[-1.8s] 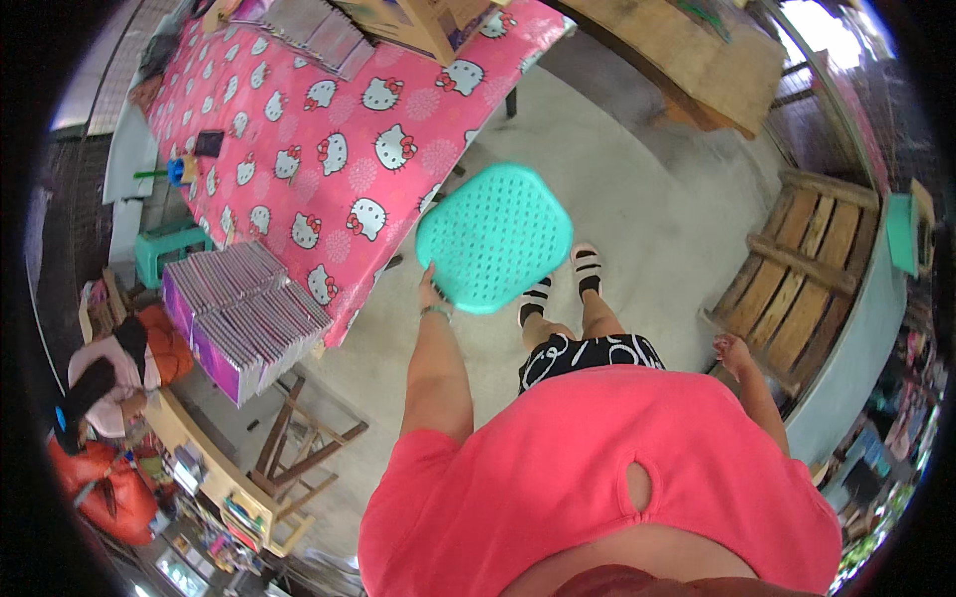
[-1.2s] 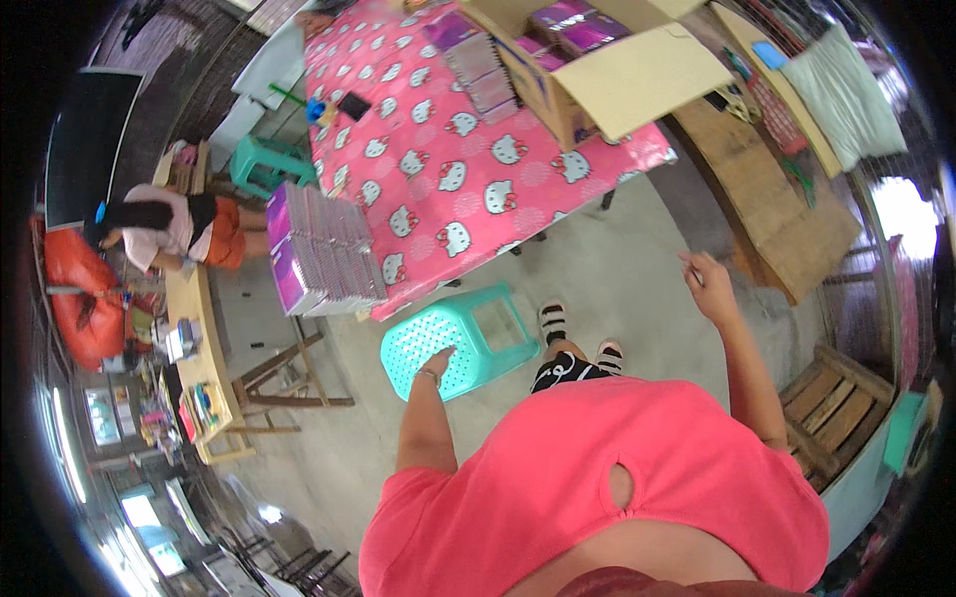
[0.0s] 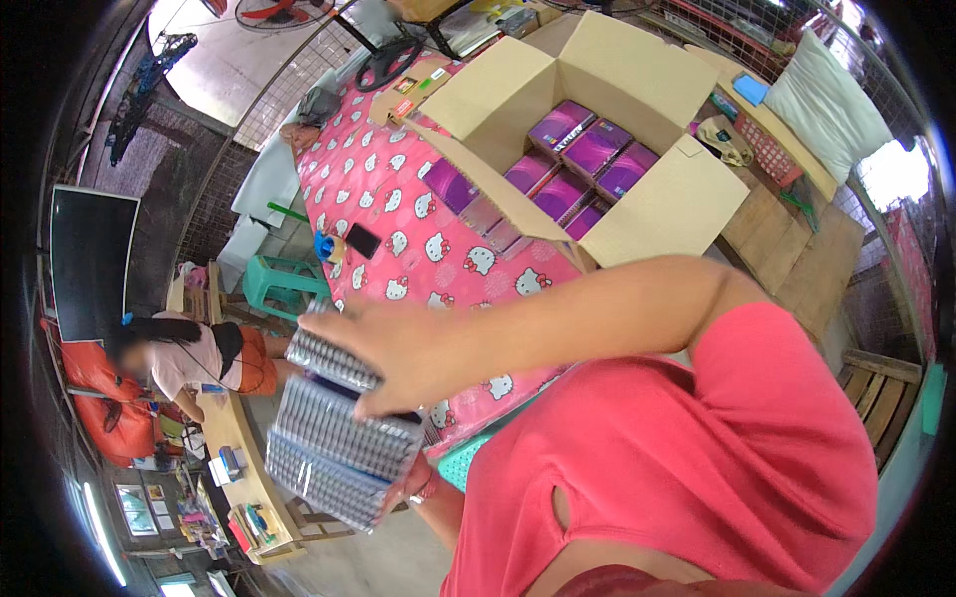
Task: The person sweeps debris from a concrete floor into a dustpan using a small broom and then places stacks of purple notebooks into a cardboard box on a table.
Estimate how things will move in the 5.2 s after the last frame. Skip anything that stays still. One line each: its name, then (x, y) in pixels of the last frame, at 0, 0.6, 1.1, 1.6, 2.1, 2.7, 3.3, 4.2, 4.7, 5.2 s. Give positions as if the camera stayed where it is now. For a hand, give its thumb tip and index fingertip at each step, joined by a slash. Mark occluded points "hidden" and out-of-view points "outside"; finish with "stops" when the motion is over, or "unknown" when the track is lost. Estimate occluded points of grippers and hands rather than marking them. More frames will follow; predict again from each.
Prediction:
purple notebook pack: (332, 360) (573, 193) hidden hidden hidden hidden hidden hidden hidden hidden
purple notebook pack: (347, 427) (386, 288) (449, 135) (568, 201) hidden hidden hidden hidden hidden hidden
purple notebook pack: (329, 478) (323, 336) (351, 155) (385, 121) (529, 109) (614, 196) hidden hidden hidden hidden
purple notebook pack: (329, 389) (329, 389) (329, 389) (329, 389) (329, 389) (329, 389) (329, 389) (329, 389) (337, 385) (382, 339)
purple notebook pack: (372, 375) (372, 375) (372, 375) (372, 375) (372, 375) (372, 375) (372, 375) (372, 375) (376, 376) (346, 390)
right hand: (369, 409)/(319, 321) (510, 178)/(530, 162) (425, 91)/(436, 37) (542, 181)/(566, 182) (527, 84)/(525, 48) (602, 203)/(615, 192) (616, 178)/(614, 181) (561, 84)/(550, 74) (360, 375)/(378, 369) (378, 359)/(373, 296)

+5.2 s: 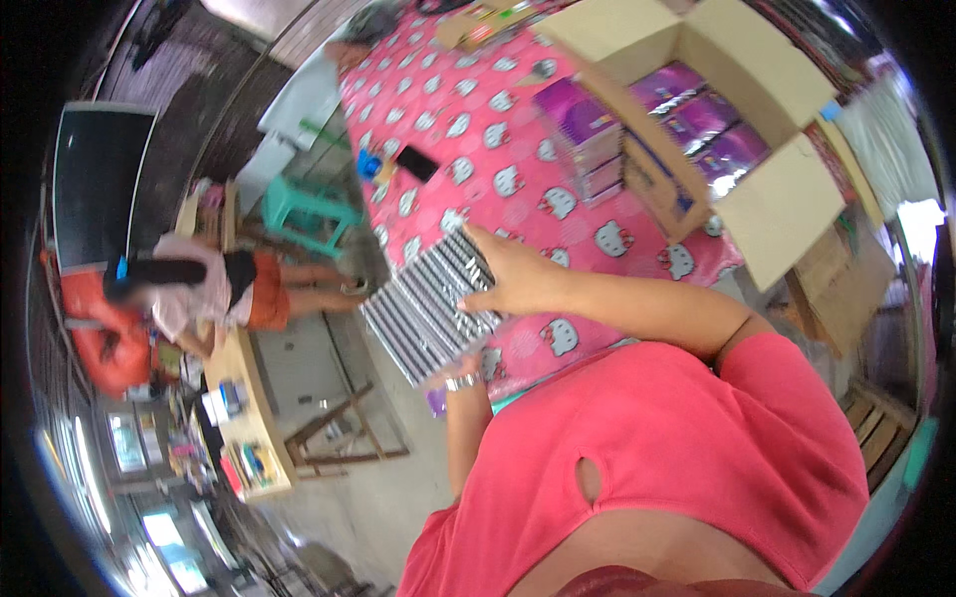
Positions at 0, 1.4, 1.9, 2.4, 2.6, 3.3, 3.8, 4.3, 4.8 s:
purple notebook pack: (432, 306) (707, 66) hidden hidden hidden hidden hidden hidden hidden
purple notebook pack: (403, 334) (650, 17) (665, 71) hidden hidden hidden hidden hidden hidden
purple notebook pack: (439, 400) (439, 400) (439, 400) (439, 400) (439, 400) (535, 299) (769, 114) (670, 136) hidden
purple notebook pack: (462, 374) (462, 374) (462, 374) (462, 374) (462, 374) (544, 333) (554, 237) (541, 228) (767, 63)
left hand: (393, 344)/(414, 294) outside outside (364, 334)/(362, 326) (397, 378)/(401, 377) (517, 325)/(524, 312) (527, 191)/(566, 140) (497, 194)/(533, 147) (595, 14)/outside
right hand: (462, 301)/(462, 223) (709, 72)/(747, 40) (702, 51)/(675, 46) (639, 76)/(631, 84) (668, 44)/(652, 20) (517, 322)/(525, 281) (739, 156)/(759, 67) (652, 133)/(650, 133) (763, 93)/(792, 32)

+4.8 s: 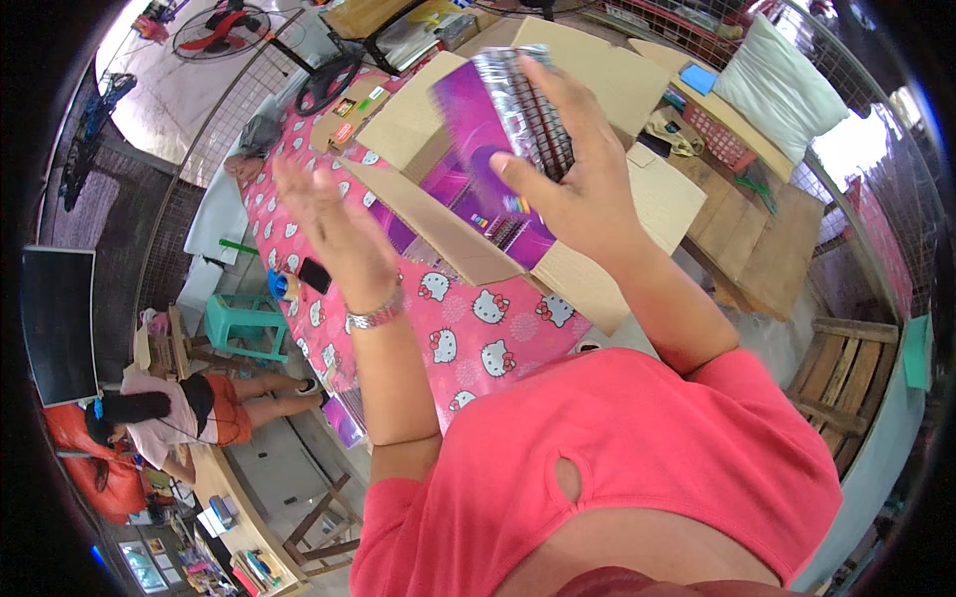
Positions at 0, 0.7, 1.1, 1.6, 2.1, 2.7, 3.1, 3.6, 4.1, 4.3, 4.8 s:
purple notebook pack: (505, 131) (512, 169) hidden hidden hidden hidden hidden hidden hidden hidden hidden
purple notebook pack: (391, 227) (366, 268) (360, 246) (510, 208) (520, 233) (520, 233) (520, 233) hidden hidden hidden hidden
purple notebook pack: (413, 252) (413, 252) (406, 243) (399, 235) (393, 256) (315, 238) (471, 84) (496, 107) stops
purple notebook pack: (344, 419) (344, 419) (344, 419) (344, 419) (344, 419) (344, 419) (344, 419) (341, 419) (263, 360) (313, 290) (542, 111)
left hand: (330, 174)/(304, 157) (357, 284)/(369, 264) (344, 278)/(352, 227) (393, 222)/(383, 228) (379, 266)/(386, 259) (312, 280)/(307, 244) (324, 328)/(290, 325) (365, 408)/(326, 411) (298, 337)/(296, 289) (275, 370)/(286, 289) (377, 397)/(340, 403)
right hand: (512, 166)/(536, 68) (506, 186)/(509, 168) (381, 295)/(372, 174) (530, 201)/(559, 155) (523, 192)/(534, 186) (433, 182)/(431, 118) (467, 83)/(528, 43) (479, 137)/(519, 106) (327, 329)/(289, 261) (389, 249)/(394, 128) (547, 110)/(585, 109)

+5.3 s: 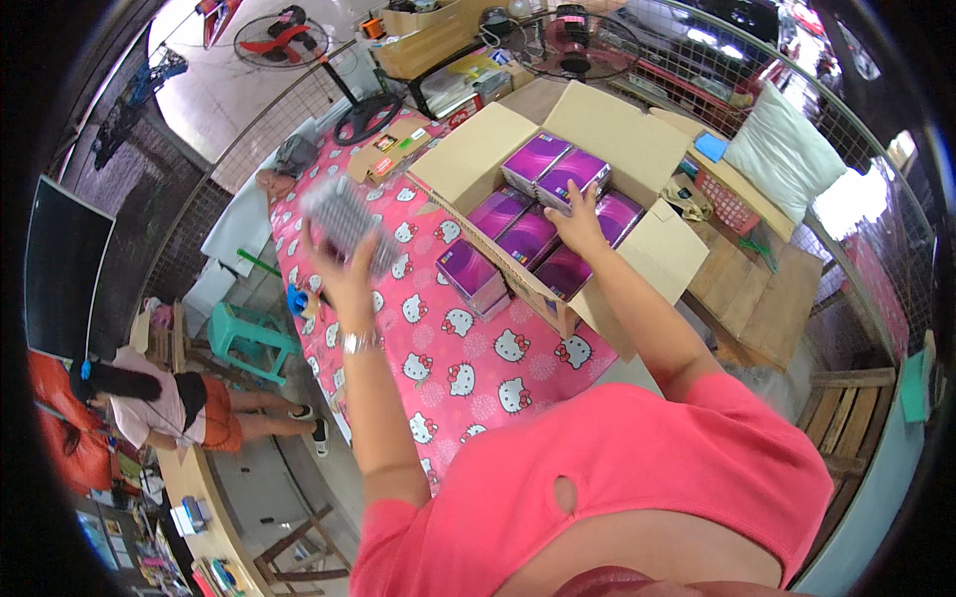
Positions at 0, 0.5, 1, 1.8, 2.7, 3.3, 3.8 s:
purple notebook pack: (350, 225) (502, 196) (486, 193) hidden (489, 201) stops
purple notebook pack: (468, 269) (468, 269) (483, 237) (537, 133) (616, 206) stops
purple notebook pack: (485, 296) hidden hidden hidden (436, 286) (537, 226) (523, 220)
left hand: (379, 240)/(320, 221) (424, 170)/(402, 150) (462, 273)/(458, 275) (410, 166)/(392, 135) (413, 274)/(426, 273) (477, 191)/(455, 150) (488, 295)/(477, 303)
right hand: (549, 210)/(577, 183) (547, 210)/(569, 183) (496, 204)/(485, 191) (529, 171)/(564, 85) (591, 219)/(612, 186) (545, 217)/(545, 215) (554, 229)/(542, 234)

